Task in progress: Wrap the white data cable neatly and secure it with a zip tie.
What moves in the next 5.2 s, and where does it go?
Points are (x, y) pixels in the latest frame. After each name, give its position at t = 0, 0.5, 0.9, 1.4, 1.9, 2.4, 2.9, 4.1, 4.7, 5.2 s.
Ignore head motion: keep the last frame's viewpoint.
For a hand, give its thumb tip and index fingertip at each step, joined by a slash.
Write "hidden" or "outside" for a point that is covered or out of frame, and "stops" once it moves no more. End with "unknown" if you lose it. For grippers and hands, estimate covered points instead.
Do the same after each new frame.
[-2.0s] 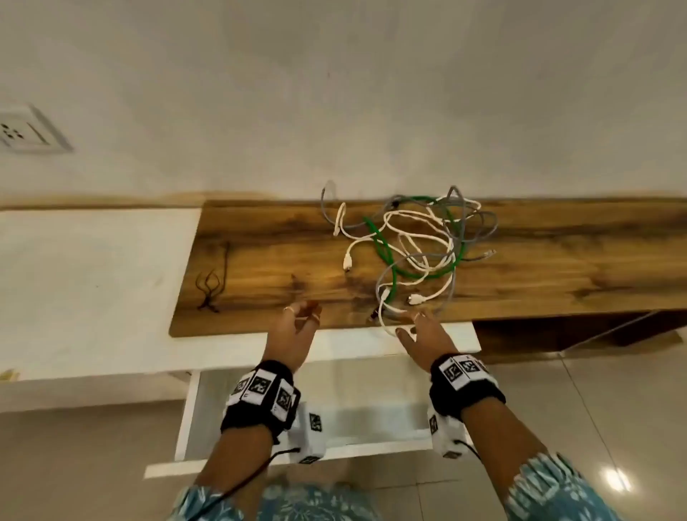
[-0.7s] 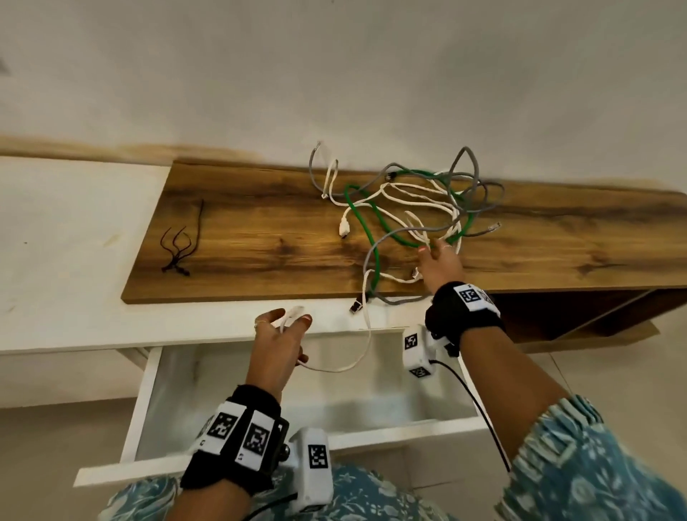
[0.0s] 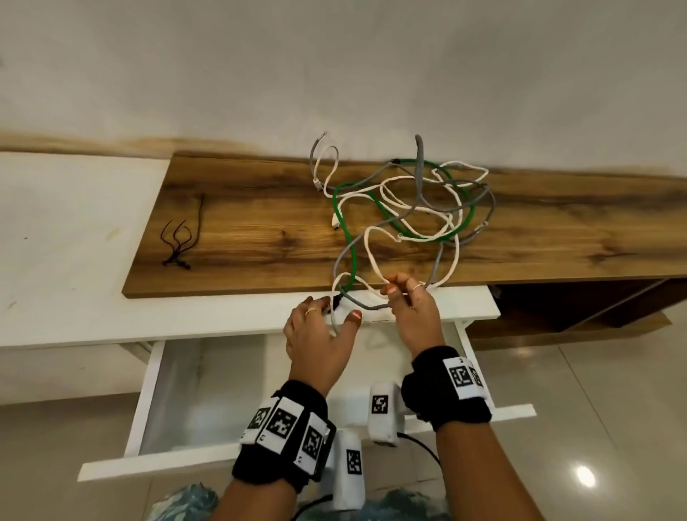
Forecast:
white network data cable: (374, 269) (354, 261) (384, 275) (392, 259) (377, 275) (361, 265) (346, 275) (314, 272) (323, 314) (347, 302)
grey network cable: (413, 209) (419, 223) (419, 223) (419, 223) (419, 223) (419, 223) (381, 201) (374, 208) (395, 215) (395, 215)
green network cable: (392, 220) (392, 220) (392, 220) (392, 220) (392, 220) (392, 220) (392, 220) (376, 213) (386, 229) (386, 229)
left hand: (354, 310)/(330, 298) (337, 285)/(343, 270) (357, 308)/(362, 313) (375, 304)/(377, 287) (390, 288)/(384, 279) (382, 297)/(381, 285) (368, 321)/(384, 309) (307, 284)/(313, 310) (361, 340)/(353, 353) (320, 309)/(320, 307)
right hand: (390, 285)/(383, 279) (360, 316)/(351, 309) (436, 247)/(432, 229) (469, 243)/(471, 217) (371, 314)/(356, 315) (406, 273)/(405, 252) (396, 158)/(390, 163) (354, 207)/(379, 225) (320, 289)/(331, 263) (351, 281)/(341, 265)

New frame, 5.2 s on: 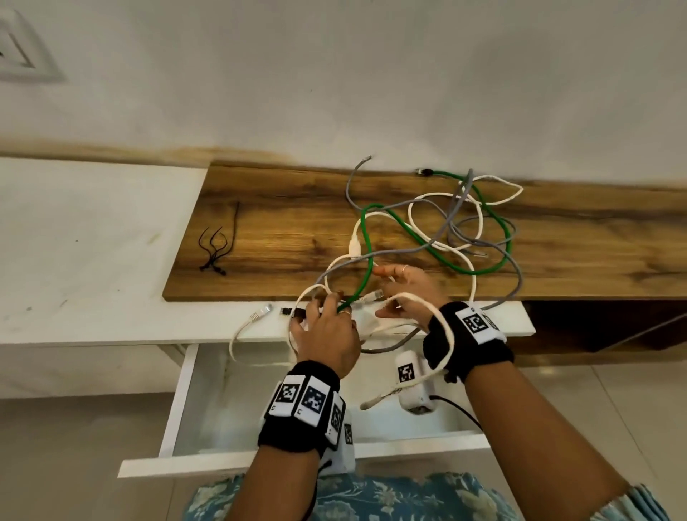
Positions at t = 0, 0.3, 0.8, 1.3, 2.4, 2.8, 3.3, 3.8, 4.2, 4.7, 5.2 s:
white network data cable: (376, 312) (371, 308) (400, 305) (365, 324) (372, 285) (398, 259) (399, 261) (401, 267) (395, 272) (351, 289) (352, 284)
left hand: (351, 318)/(350, 316) (344, 291)/(347, 292) (337, 297)/(334, 274) (355, 269)/(369, 284) (359, 369)/(351, 342) (352, 329)/(349, 320) (337, 316)/(329, 283) (318, 311)/(309, 284) (330, 299)/(330, 291) (323, 267)/(327, 251) (320, 282)/(332, 256)
right hand: (383, 290)/(372, 274) (404, 281)/(393, 278) (499, 258)/(503, 239) (384, 347)/(378, 335) (453, 286)/(441, 276) (492, 278)/(480, 248) (516, 280)/(484, 243) (544, 282)/(524, 259) (526, 288)/(494, 278) (423, 288)/(423, 256) (381, 315)/(365, 308)

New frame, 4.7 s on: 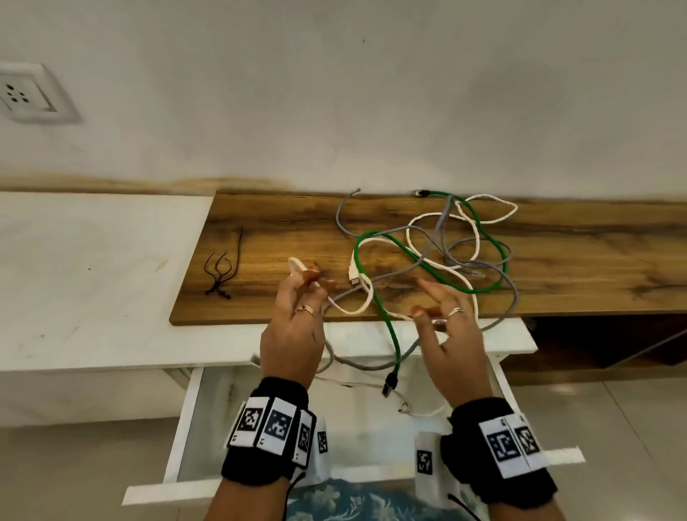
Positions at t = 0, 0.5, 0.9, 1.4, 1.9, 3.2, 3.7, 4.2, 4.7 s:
white network data cable: (349, 312) (350, 306) (384, 322) (353, 346) (361, 345) (384, 325) (395, 330) (396, 305) (328, 321)
left hand: (322, 291)/(326, 275) (319, 305)/(330, 280) (373, 369)/(363, 350) (345, 336)/(350, 348) (335, 327)/(337, 329) (366, 325)/(372, 327) (396, 322)/(382, 308) (380, 303)/(389, 299) (305, 288)/(320, 285)
right hand: (419, 309)/(418, 278) (378, 337)/(363, 330) (417, 335)/(402, 324) (390, 324)/(383, 313) (397, 318)/(401, 305) (442, 277)/(434, 288) (419, 297)/(403, 307) (384, 367)/(386, 367) (405, 331)/(406, 299)

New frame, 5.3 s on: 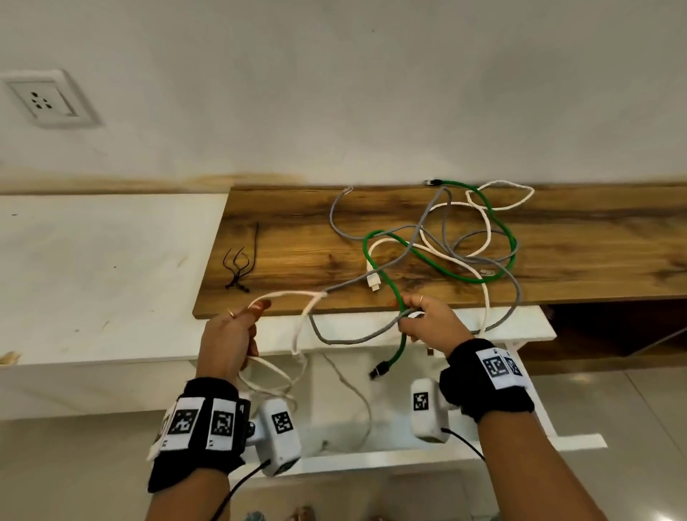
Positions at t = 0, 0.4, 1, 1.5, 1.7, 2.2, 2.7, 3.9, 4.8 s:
white network data cable: (290, 338) (287, 352) (295, 349) (319, 339) (346, 354) (361, 340) (354, 359) (310, 371) (356, 417)
grey network cable: (424, 252) (431, 146) (407, 190) (425, 206) stops
green network cable: (429, 261) (419, 183) (393, 194) (417, 210) stops
left hand: (264, 302)/(270, 316) (261, 314)/(264, 326) (265, 312)/(272, 324) (282, 299)/(294, 292) (312, 324)/(328, 315) (333, 332)/(327, 331) (359, 329)/(380, 330) (299, 298)/(314, 300) (358, 319)/(389, 385)
right hand: (400, 320)/(392, 308) (431, 175)/(424, 169) (411, 218)/(410, 205) (378, 322)/(373, 333) (387, 353)/(370, 348) (419, 326)/(405, 315) (411, 324)/(401, 321) (348, 387)/(330, 381) (350, 397)/(358, 390)

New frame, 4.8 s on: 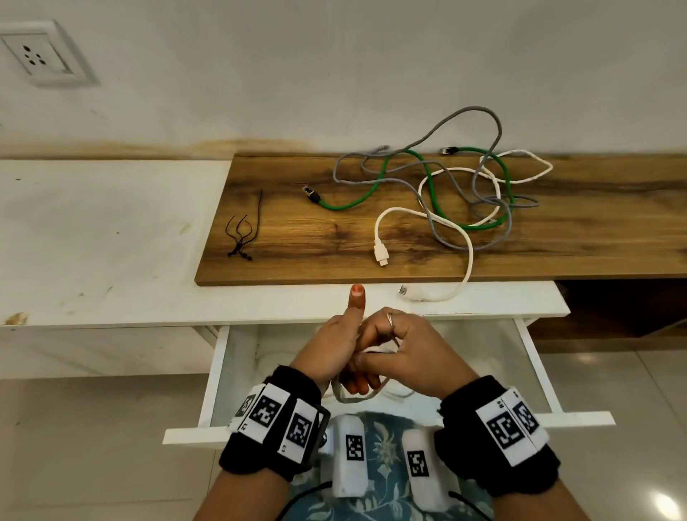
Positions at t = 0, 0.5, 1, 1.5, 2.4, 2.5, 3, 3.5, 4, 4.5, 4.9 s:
white network data cable: (356, 385) (370, 351) (287, 291) (285, 318) (363, 350) (354, 339) (291, 298) (293, 320) (335, 342) (376, 349) (324, 307)
left hand: (361, 286)/(392, 355) (372, 295)/(384, 342) (247, 256)/(284, 237) (261, 257)/(282, 251) (358, 287)/(399, 313) (343, 271)/(397, 285) (252, 250)/(315, 248) (286, 259)/(307, 255) (356, 292)/(359, 284) (376, 303)/(419, 359) (294, 256)/(356, 262)
right hand: (351, 365)/(360, 358) (379, 322)/(383, 313) (388, 324)/(379, 319) (342, 352)/(328, 339) (397, 302)/(390, 318) (393, 298)/(380, 327) (358, 329)/(352, 332) (333, 358)/(329, 352) (355, 373)/(338, 355) (441, 280)/(433, 291) (390, 297)/(385, 334)

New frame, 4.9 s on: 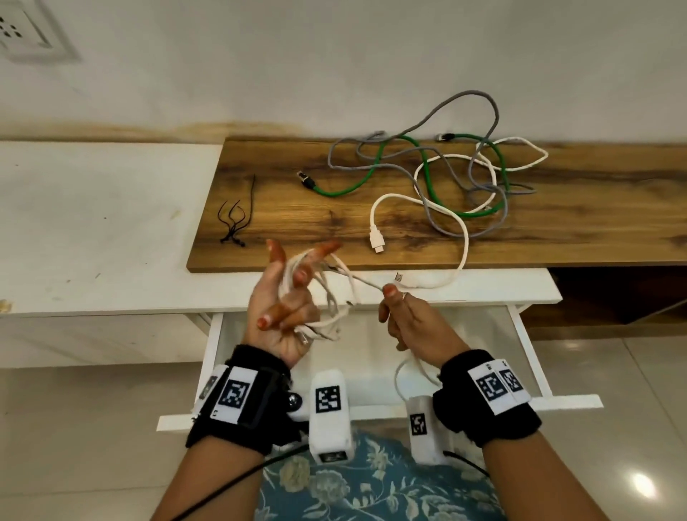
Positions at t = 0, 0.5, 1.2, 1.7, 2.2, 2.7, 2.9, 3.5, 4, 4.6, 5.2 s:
white network data cable: (319, 293) (251, 295) (346, 326) (308, 294) (270, 304) (355, 329) (345, 331) (331, 320) (353, 326) (367, 335) (370, 333)
left hand: (288, 241)/(351, 248) (200, 247)/(231, 237) (358, 272)/(390, 310) (274, 236)/(344, 247) (253, 240)/(276, 241) (349, 269)/(370, 316) (331, 265)/(364, 314) (331, 268)/(373, 278) (347, 273)/(352, 302) (355, 273)/(364, 308) (341, 281)/(358, 294)
right hand: (385, 283)/(380, 321) (345, 363)/(332, 363) (380, 287)/(365, 282) (349, 323)/(348, 336) (323, 357)/(313, 357) (360, 294)/(367, 295) (362, 297)/(357, 299) (354, 295)/(362, 293) (367, 294)/(352, 277) (367, 285)/(353, 278) (370, 289)/(356, 275)

